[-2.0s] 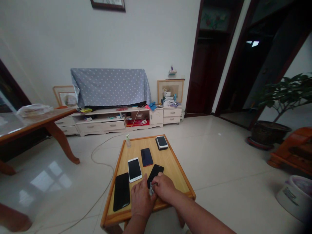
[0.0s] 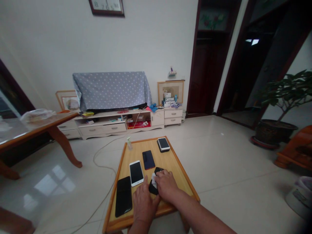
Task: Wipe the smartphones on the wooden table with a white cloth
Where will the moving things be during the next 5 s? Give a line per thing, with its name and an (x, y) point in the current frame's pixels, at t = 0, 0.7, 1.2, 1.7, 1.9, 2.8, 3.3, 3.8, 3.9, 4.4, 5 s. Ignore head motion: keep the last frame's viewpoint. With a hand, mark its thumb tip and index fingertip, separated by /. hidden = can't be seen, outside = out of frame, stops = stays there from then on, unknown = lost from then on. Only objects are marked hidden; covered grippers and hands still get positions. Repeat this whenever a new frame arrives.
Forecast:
white cloth: (154, 180) (149, 180) (150, 184) (152, 186) (160, 177) (159, 182) (161, 181) (155, 175) (154, 179) (157, 186) (158, 185)
right hand: (157, 185)/(154, 183) (152, 185)/(150, 177) (153, 189)/(151, 180) (155, 188)/(152, 181) (160, 182)/(158, 176) (161, 185)/(159, 180) (162, 181)/(161, 175) (158, 176)/(156, 168) (157, 181)/(153, 174) (162, 193)/(155, 183) (164, 189)/(159, 184)

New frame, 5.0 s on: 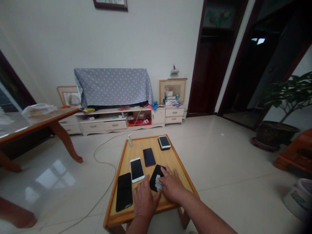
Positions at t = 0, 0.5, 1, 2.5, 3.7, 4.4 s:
white cloth: (158, 183) (157, 179) (160, 178) (154, 178) (158, 172) (160, 177)
left hand: (157, 190)/(148, 177) (156, 190)/(149, 177) (156, 190)/(148, 177) (151, 193)/(148, 178) (153, 191)/(149, 177) (153, 191)/(149, 177)
right hand: (165, 186)/(160, 181) (164, 180)/(159, 179) (161, 179)/(161, 180) (156, 188)/(149, 182) (158, 183)/(153, 176) (158, 185)/(156, 185)

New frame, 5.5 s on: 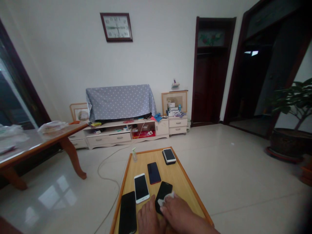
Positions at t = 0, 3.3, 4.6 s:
white cloth: (166, 198) hidden (166, 187)

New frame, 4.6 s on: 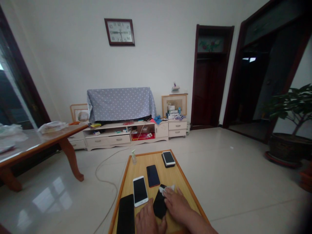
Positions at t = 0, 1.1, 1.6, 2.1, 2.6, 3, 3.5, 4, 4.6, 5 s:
white cloth: (165, 190) (161, 204) (161, 202) (161, 193) (163, 189) (163, 186) (159, 192) (161, 193) (164, 194) (173, 214)
right hand: (165, 203)/(160, 196) (164, 215)/(158, 212) (164, 212)/(159, 210) (163, 204)/(156, 199) (164, 201)/(157, 196) (163, 198)/(156, 189) (159, 201)/(153, 195) unknown

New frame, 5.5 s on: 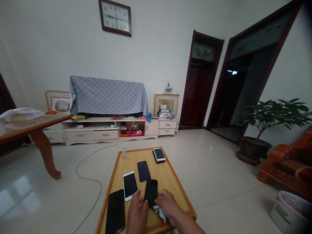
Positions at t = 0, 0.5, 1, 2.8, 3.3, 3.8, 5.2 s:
white cloth: (160, 212) (162, 203) (163, 188) (163, 164) (163, 163) (163, 169) hidden
black smartphone: (151, 193) (154, 183) (154, 172) (159, 155) stops
left hand: (147, 200)/(142, 192) (149, 192)/(144, 189) (152, 186)/(147, 184) (151, 184)/(149, 188) unknown
right hand: (155, 201)/(156, 196) (158, 189)/(159, 194) (161, 177)/(161, 181) (162, 158)/(163, 160) (162, 156)/(164, 156) (163, 160)/(163, 162) (146, 183)/(145, 185)

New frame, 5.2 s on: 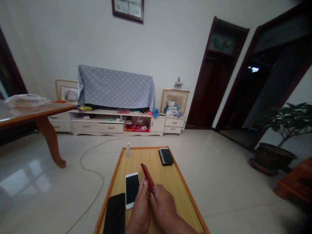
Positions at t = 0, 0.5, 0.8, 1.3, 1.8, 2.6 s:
white cloth: hidden outside outside (185, 232) (186, 231) (188, 233)
red smartphone with dark blue screen: (148, 179) (164, 200) (163, 207) (165, 210) (166, 209) (167, 216)
left hand: (147, 182)/(149, 176) (161, 210)/(160, 202) (157, 214)/(155, 203) (154, 215)/(158, 205) (169, 223)/(157, 208) outside/(157, 220)
right hand: (152, 193)/(151, 195) (173, 211)/(172, 217) (173, 220)/(171, 223) (183, 210)/(184, 217) (187, 215)/(185, 216) outside/(188, 218)

